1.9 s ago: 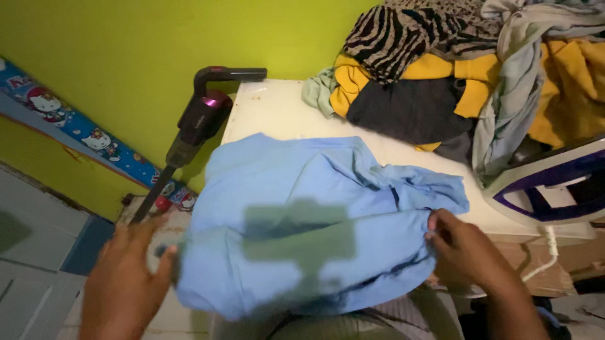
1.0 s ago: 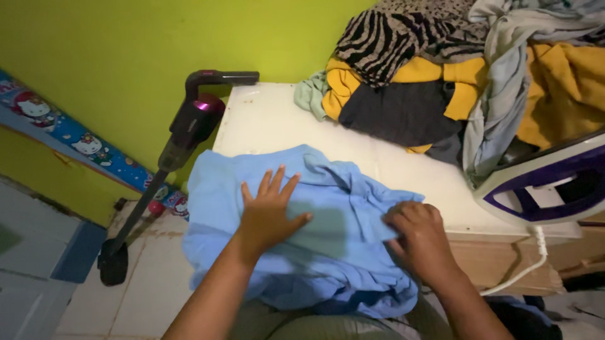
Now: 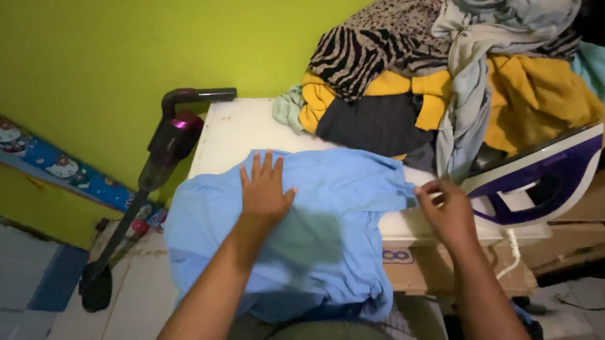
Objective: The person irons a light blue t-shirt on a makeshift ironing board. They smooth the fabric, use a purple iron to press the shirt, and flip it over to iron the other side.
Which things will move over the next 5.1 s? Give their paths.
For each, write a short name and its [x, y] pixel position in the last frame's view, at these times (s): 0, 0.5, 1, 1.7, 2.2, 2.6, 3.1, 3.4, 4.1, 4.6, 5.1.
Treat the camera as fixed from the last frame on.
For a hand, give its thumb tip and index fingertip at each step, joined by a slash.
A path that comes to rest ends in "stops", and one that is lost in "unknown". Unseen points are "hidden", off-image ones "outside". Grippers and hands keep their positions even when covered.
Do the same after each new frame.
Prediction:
light blue t-shirt: [282, 231] [276, 229] [274, 230] [276, 230] [279, 225] [287, 222] [296, 220] [296, 218] [298, 228] [287, 222] [283, 224]
left hand: [299, 189]/[282, 158] [301, 237]/[283, 182] [307, 221]/[294, 187] [314, 208]/[298, 177] [390, 172]/[386, 163] [392, 157]/[397, 151] [410, 142]/[409, 141] [426, 143]/[424, 138] [304, 166]/[315, 149] [258, 141]/[257, 134] [269, 160]/[250, 134]
right hand: [417, 192]/[424, 192] [403, 223]/[407, 227] [384, 184]/[398, 184] [390, 200]/[405, 191] [397, 232]/[410, 227] [415, 237]/[424, 236] [427, 239]/[437, 238] [439, 234]/[451, 237] [433, 217]/[439, 214] [373, 179]/[385, 159] [363, 177]/[373, 153]

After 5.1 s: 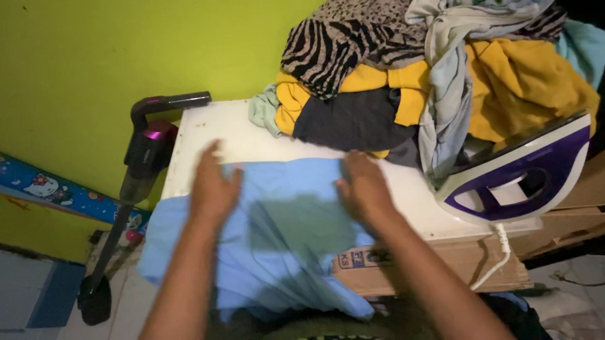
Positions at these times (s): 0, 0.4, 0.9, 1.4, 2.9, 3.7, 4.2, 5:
purple and white iron: [520, 178] [520, 178] [526, 178] [444, 153] [373, 212] [366, 183] [359, 168] [367, 178]
left hand: [239, 171]/[217, 145] [307, 218]/[300, 185] [299, 212]/[299, 180] [293, 209]/[291, 177] [311, 242]/[280, 182] stops
right hand: [339, 181]/[348, 155] [344, 190]/[356, 161] [549, 186]/[559, 176] [452, 153]/[477, 156] [342, 218]/[358, 193] [325, 178]/[358, 167] [316, 163]/[349, 155] [323, 171]/[355, 162]

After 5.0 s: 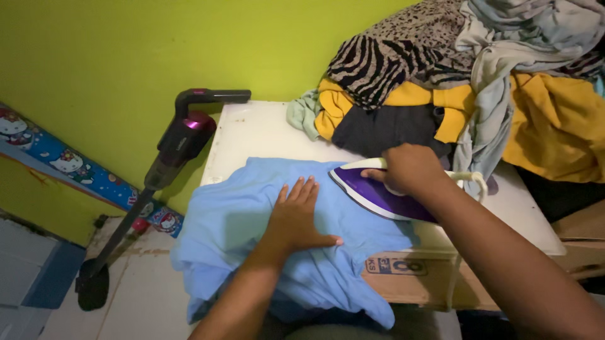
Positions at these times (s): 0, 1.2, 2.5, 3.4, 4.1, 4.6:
purple and white iron: [395, 191] [403, 236] [387, 182] [331, 190] [332, 193] [349, 204]
left hand: [339, 245]/[313, 183] [340, 249]/[311, 182] [339, 233]/[320, 184] [337, 160]/[319, 138] [346, 179]/[361, 155] [383, 189]/[382, 175]
right hand: [361, 178]/[393, 172] [373, 232]/[398, 216] [354, 168]/[386, 166] [352, 160]/[347, 158] [399, 246]/[404, 232] [400, 255]/[413, 245]

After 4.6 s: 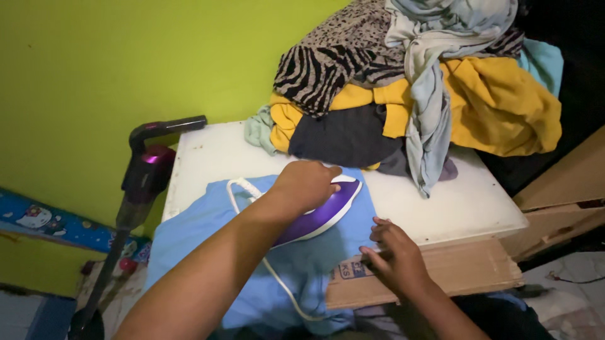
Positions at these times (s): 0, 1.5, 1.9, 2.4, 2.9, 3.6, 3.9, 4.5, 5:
purple and white iron: [307, 210] [304, 199] [299, 202] [297, 203] [305, 210] [310, 213] [308, 212] [286, 202] [288, 199]
left hand: [337, 189]/[335, 176] [322, 181]/[316, 173] [317, 186]/[312, 174] [319, 186]/[313, 177] [328, 201]/[313, 186] [331, 207]/[320, 191] [330, 203]/[317, 188] [311, 174]/[296, 167] [312, 187]/[300, 175]
right hand: [364, 249]/[375, 238] [366, 248]/[377, 239] [368, 246]/[378, 237] [367, 246]/[377, 238] [368, 244]/[378, 237] [373, 259]/[378, 240] [373, 259]/[379, 242] [374, 256]/[381, 243] [376, 253]/[383, 244]

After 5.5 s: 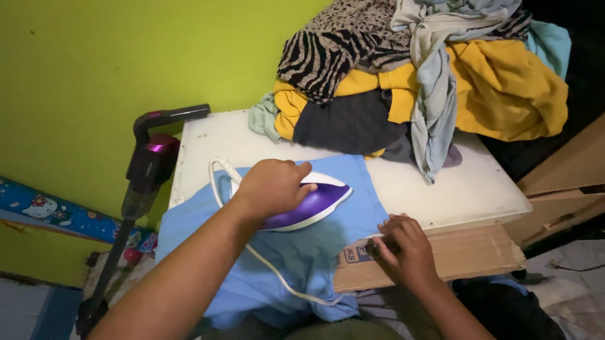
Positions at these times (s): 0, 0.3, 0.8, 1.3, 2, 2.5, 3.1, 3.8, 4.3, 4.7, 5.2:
purple and white iron: [293, 200] [296, 210] [298, 213] [295, 200] [293, 190] [298, 194] [310, 204] [316, 204] [310, 198] [308, 195] [312, 186]
left hand: [314, 190]/[301, 176] [310, 210]/[301, 193] [313, 210]/[305, 193] [320, 186]/[305, 177] [313, 180]/[299, 168] [319, 181]/[305, 170] [330, 197]/[317, 183] [338, 199]/[325, 183] [339, 184]/[324, 174] [337, 179]/[322, 169] [337, 170]/[323, 163]

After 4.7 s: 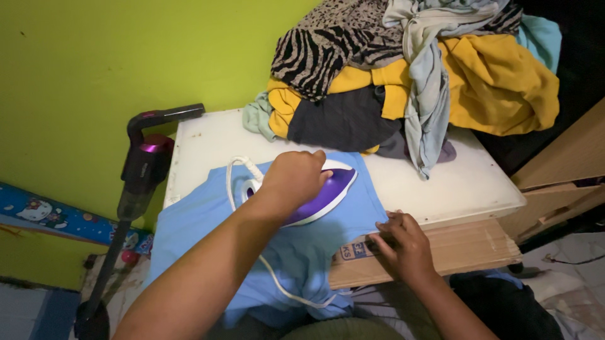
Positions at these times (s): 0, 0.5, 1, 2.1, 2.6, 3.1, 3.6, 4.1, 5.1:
purple and white iron: [302, 192] [307, 183] [301, 178] [310, 194] [309, 201] [308, 196] [300, 192] [301, 192] [296, 185]
left hand: [331, 175]/[316, 166] [331, 167]/[317, 160] [327, 162]/[312, 154] [330, 191]/[321, 175] [328, 199]/[320, 181] [330, 189]/[318, 174] [329, 178]/[314, 166] [327, 182]/[311, 169] [316, 172]/[302, 161]

